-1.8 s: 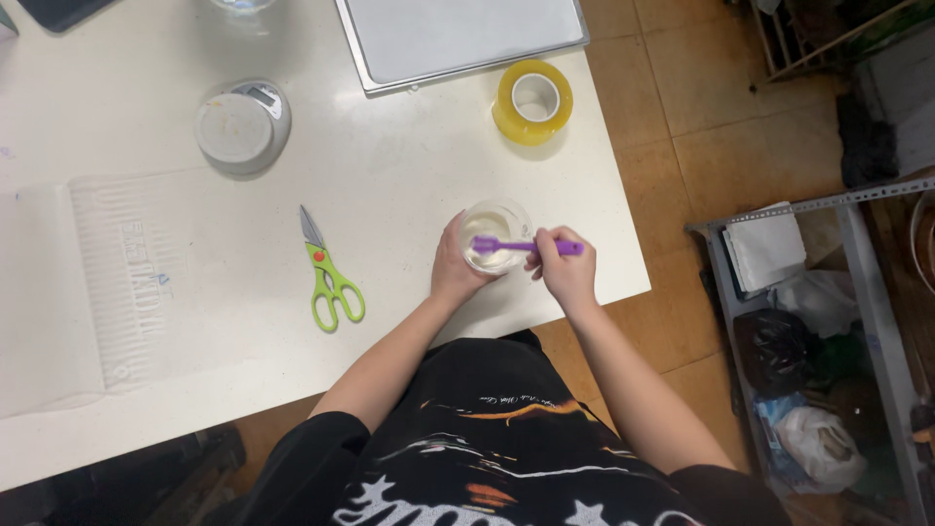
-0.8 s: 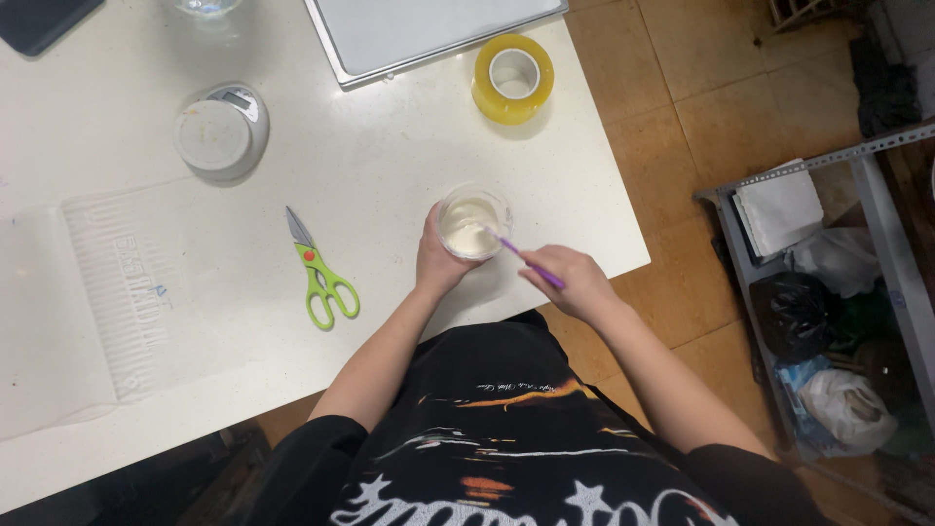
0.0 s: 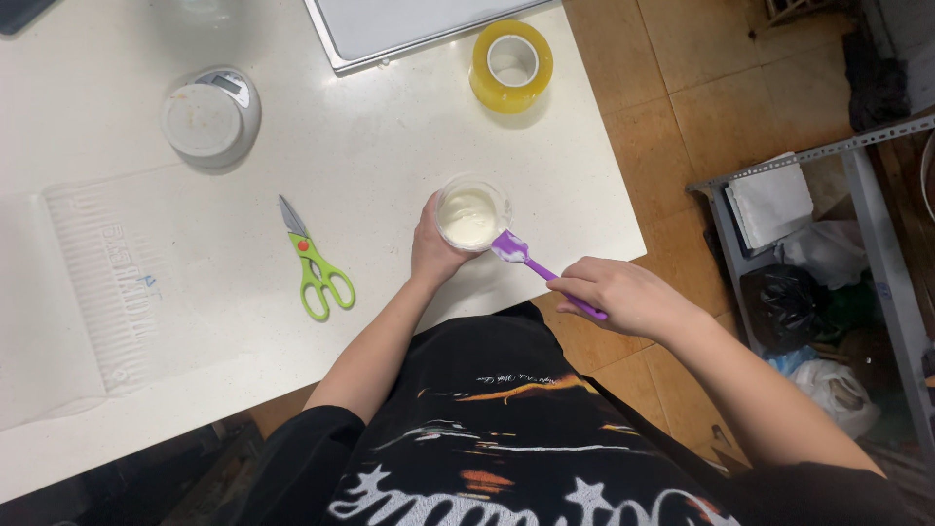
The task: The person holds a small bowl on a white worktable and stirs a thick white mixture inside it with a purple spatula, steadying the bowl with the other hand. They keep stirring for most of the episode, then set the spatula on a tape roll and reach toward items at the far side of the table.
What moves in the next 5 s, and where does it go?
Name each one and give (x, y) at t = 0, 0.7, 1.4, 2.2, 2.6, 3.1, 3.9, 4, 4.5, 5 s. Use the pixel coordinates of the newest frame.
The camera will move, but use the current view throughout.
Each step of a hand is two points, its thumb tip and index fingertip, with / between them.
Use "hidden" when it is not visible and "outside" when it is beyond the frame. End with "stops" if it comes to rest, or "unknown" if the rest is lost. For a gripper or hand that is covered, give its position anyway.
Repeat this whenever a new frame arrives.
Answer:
purple spatula: (546, 275) (540, 229) (605, 244) (570, 250) (514, 248) (544, 273) (560, 245) (576, 247) (520, 258) (563, 234)
right hand: (558, 311)/(551, 287) (574, 227)/(560, 226) (635, 245)/(621, 243) (602, 248)/(590, 247) (521, 277)/(519, 257) (554, 311)/(547, 288) (594, 242)/(582, 244) (611, 246)/(597, 247) (532, 282)/(529, 266) (574, 237)/(569, 238)

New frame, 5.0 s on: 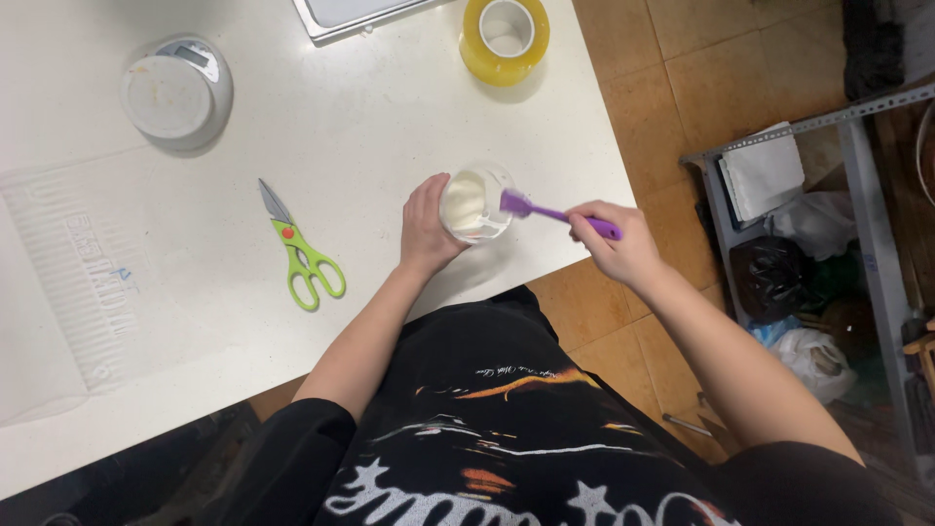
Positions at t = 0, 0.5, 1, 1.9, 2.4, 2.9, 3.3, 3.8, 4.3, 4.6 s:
purple spatula: (560, 216) (540, 220) (518, 244) (529, 229) (530, 231) (529, 226) (528, 233) (533, 266) (569, 206) (562, 196)
right hand: (571, 219)/(566, 219) (574, 211)/(561, 216) (533, 260)/(528, 250) (547, 240)/(539, 232) (548, 241)/(540, 232) (562, 230)/(551, 224) (550, 243)/(541, 231) (545, 298)/(539, 278) (585, 214)/(574, 204) (587, 181)/(573, 188)

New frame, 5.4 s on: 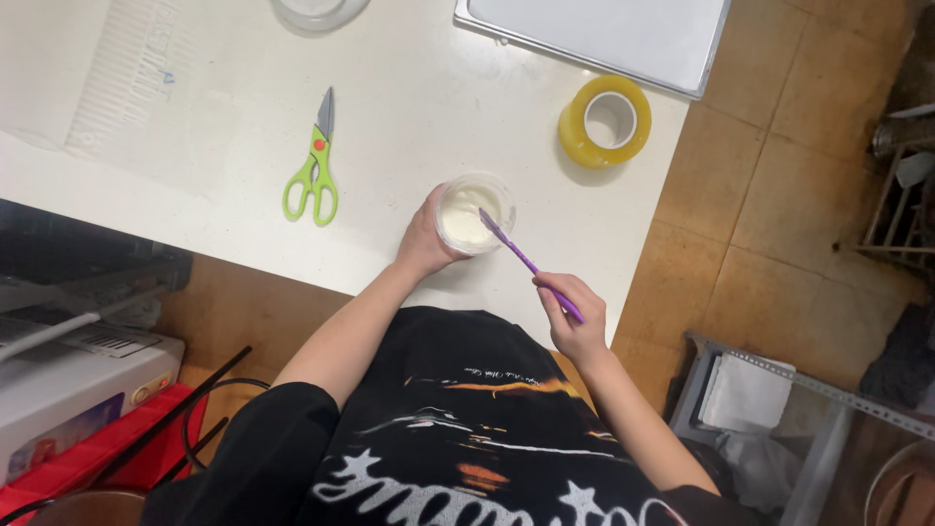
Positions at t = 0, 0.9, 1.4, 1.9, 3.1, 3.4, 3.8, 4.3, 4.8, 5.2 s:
clear plastic bowl of white mixture: (475, 215) (463, 202) (456, 203) (458, 201) (275, 232) (204, 208) outside outside hidden hidden
purple spatula: (530, 266) (619, 226) (575, 219) (571, 209) (558, 210) (558, 210) hidden hidden hidden hidden
left hand: (478, 253)/(448, 184) (475, 240)/(440, 173) (468, 239)/(435, 173) (469, 238)/(436, 173) (290, 279)/(212, 201) (221, 243)/(137, 173) (10, 66)/outside outside outside outside
right hand: (539, 287)/(536, 276) (614, 255)/(613, 244) (549, 251)/(550, 243) (528, 263)/(552, 225) (296, 266)/(292, 183) (233, 259)/(234, 172) (280, 178)/(300, 141) (296, 171)/(304, 147) (240, 142)/(235, 121) (281, 158)/(279, 141)

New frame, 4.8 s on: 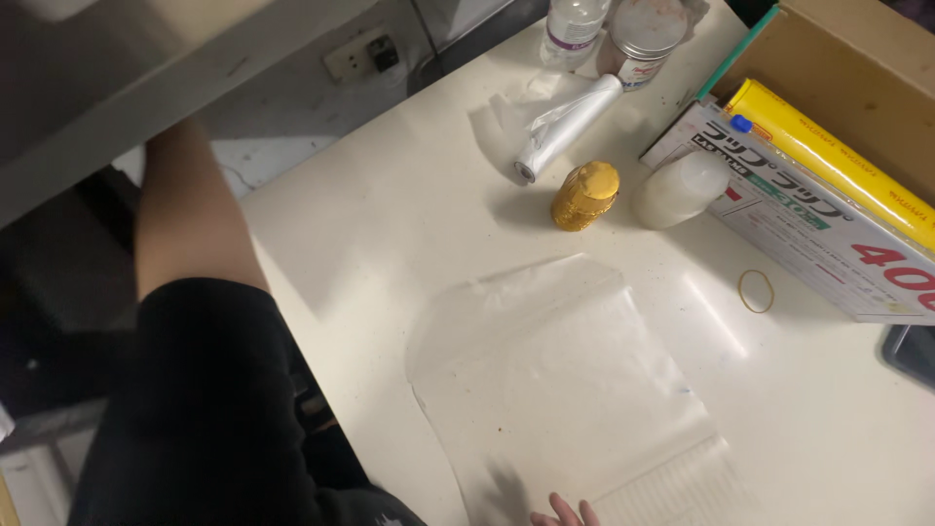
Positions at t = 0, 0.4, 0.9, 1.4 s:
microwave oven door: (51, 343) (51, 343) (131, 279) (141, 104)
left hand: (197, 50)/(112, 23) (340, 191)/(292, 169) (213, 291)/(157, 276) (391, 118)/(385, 92)
right hand: (577, 519)/(577, 474) outside/(601, 525) outside outside/(525, 525)

